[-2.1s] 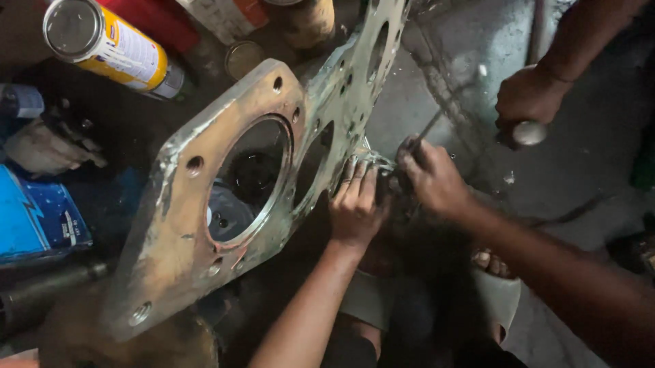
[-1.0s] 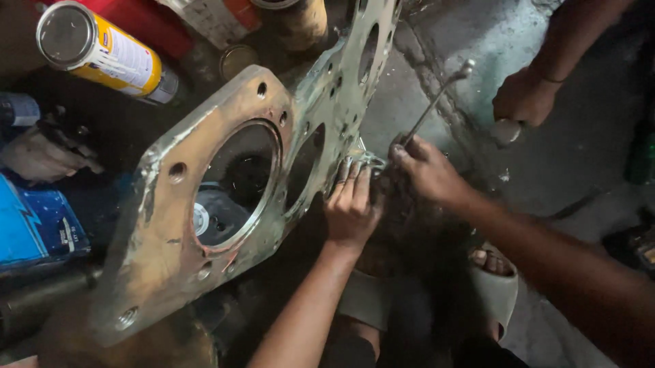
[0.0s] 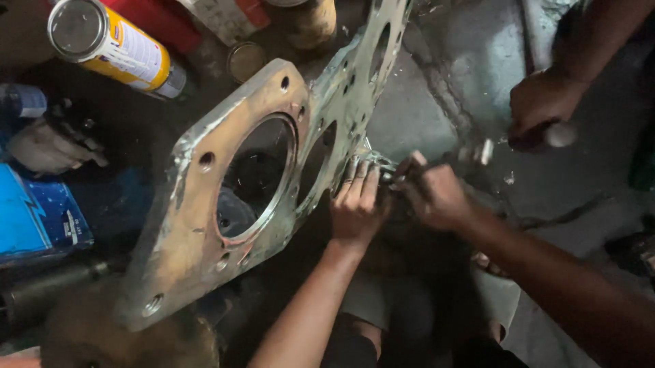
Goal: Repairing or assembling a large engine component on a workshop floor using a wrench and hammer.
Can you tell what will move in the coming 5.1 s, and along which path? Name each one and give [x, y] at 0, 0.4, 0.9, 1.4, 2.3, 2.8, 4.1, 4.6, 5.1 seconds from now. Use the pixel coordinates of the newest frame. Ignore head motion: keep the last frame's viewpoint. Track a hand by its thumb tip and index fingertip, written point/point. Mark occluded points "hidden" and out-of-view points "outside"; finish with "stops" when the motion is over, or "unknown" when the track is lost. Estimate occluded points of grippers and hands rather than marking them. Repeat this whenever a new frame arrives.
steel ring wrench: [432, 166] [424, 121] [432, 117] [453, 122] stops
left hand: [384, 185]/[375, 165] [380, 185]/[373, 164] [391, 184]/[374, 164] [373, 190]/[375, 169] [373, 182]/[377, 173] [374, 187]/[382, 169] [371, 190]/[380, 166] [372, 183]/[379, 174] [371, 184]/[379, 169]
right hand: [403, 182]/[404, 167] [404, 145]/[405, 141] [401, 158]/[399, 153] [423, 143]/[421, 145] [425, 144]/[427, 137] [426, 143]/[422, 146] stops

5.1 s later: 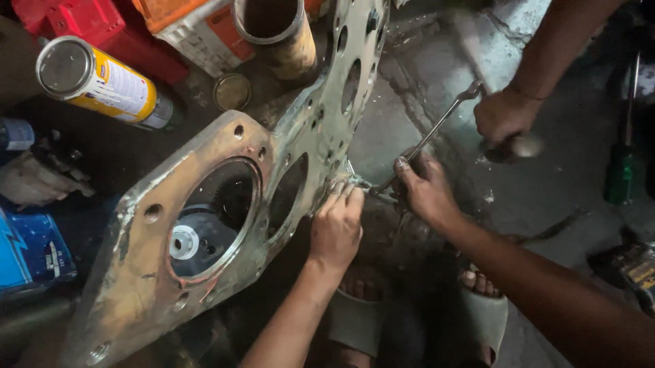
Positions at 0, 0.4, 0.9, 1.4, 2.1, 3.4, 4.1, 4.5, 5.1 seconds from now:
steel ring wrench: [426, 140] [429, 134] [426, 136] [428, 133] [429, 133] [410, 147] [384, 189] [395, 197] [362, 196]
left hand: [350, 205]/[357, 190] [346, 209]/[361, 175] [350, 204]/[355, 189] [356, 206]/[356, 190] [333, 238]/[336, 220] [234, 278]/[226, 277] [338, 256]/[318, 233] [344, 253]/[324, 226] [343, 248]/[316, 227]
right hand: [398, 163]/[397, 168] [400, 161]/[399, 166] [399, 161]/[397, 167] [399, 162]/[398, 170] [400, 161]/[399, 165] [398, 162]/[413, 155] [375, 221]/[375, 214] [386, 211]/[388, 206] [350, 220]/[348, 219]

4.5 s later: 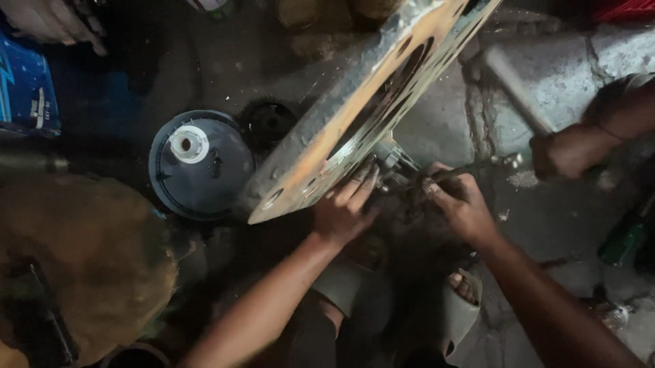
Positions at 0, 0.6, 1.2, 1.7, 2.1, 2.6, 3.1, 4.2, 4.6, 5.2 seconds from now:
steel ring wrench: [450, 174] [432, 157] [432, 165] [409, 218] [394, 213] [413, 210] [551, 111] [358, 248] [352, 243] [462, 248]
left hand: [377, 206]/[376, 169] [382, 199]/[367, 167] [381, 197]/[372, 171] [385, 206]/[383, 176] [383, 203]/[383, 188] [385, 197]/[407, 171] [390, 208]/[401, 178] [383, 189]/[407, 166] [351, 203]/[362, 188] [384, 200]/[392, 187]
right hand: [435, 184]/[437, 181] [408, 175]/[403, 173] [409, 184]/[406, 184] [398, 231]/[397, 200] [393, 231]/[385, 192] [400, 220]/[400, 200] [535, 135]/[524, 123] [378, 243]/[367, 221] [374, 234]/[363, 215] [459, 194]/[441, 201]

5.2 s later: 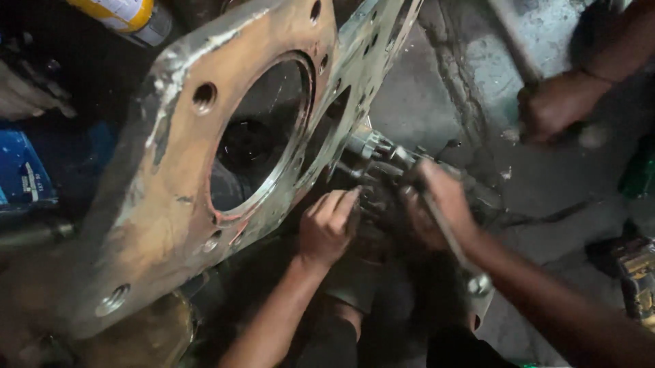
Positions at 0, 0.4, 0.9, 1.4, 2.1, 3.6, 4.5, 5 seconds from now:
steel ring wrench: [442, 225] [454, 150] [431, 166] [425, 161] [429, 161] [395, 174] [372, 174] [374, 172]
left hand: [353, 201]/[356, 188] [353, 197]/[361, 178] [347, 193]/[364, 178] [349, 195]/[363, 173] [347, 194]/[361, 173] [362, 200]/[371, 175] [344, 200]/[349, 171] [346, 196]/[349, 173]
right hand: [424, 174]/[411, 185] [422, 132]/[421, 142] [412, 148]/[415, 143] [412, 141]/[417, 135] [418, 141]/[422, 138] [408, 161]/[410, 146] [389, 166]/[389, 141] [399, 176]/[390, 137]

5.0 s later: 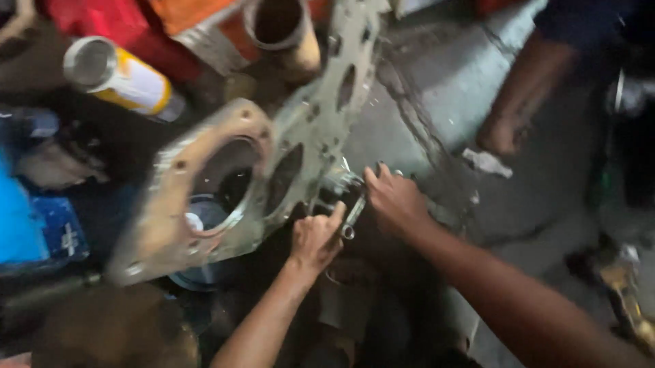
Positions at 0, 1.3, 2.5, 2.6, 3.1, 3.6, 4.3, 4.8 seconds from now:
steel ring wrench: [361, 202] hidden [376, 159] [376, 158] [354, 211] [386, 176] [363, 224] [374, 160]
left hand: [340, 226]/[340, 205] [345, 220]/[328, 195] [341, 224]/[328, 198] [342, 219]/[329, 201] [343, 222]/[330, 205] stops
right hand: [383, 204]/[371, 171] [381, 196]/[373, 182] [368, 162]/[368, 168] [368, 162]/[378, 164] [349, 220]/[349, 216] [382, 177]/[383, 179] [363, 213]/[353, 233] [363, 165]/[372, 171]

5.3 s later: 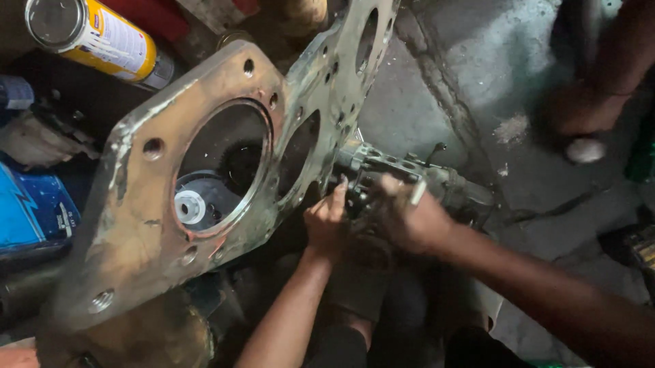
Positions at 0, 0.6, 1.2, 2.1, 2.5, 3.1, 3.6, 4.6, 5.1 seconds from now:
steel ring wrench: [394, 196] [372, 221] [398, 133] [389, 143] [390, 209] [396, 133] [387, 129] [390, 131] [390, 134]
right hand: [380, 192]/[386, 212] [369, 214]/[371, 199] [384, 148]/[382, 157] [375, 163]/[377, 161] [381, 225]/[377, 200] [386, 133]/[396, 140] [373, 135]/[379, 148] [380, 132]/[379, 147] [373, 150]/[371, 153]

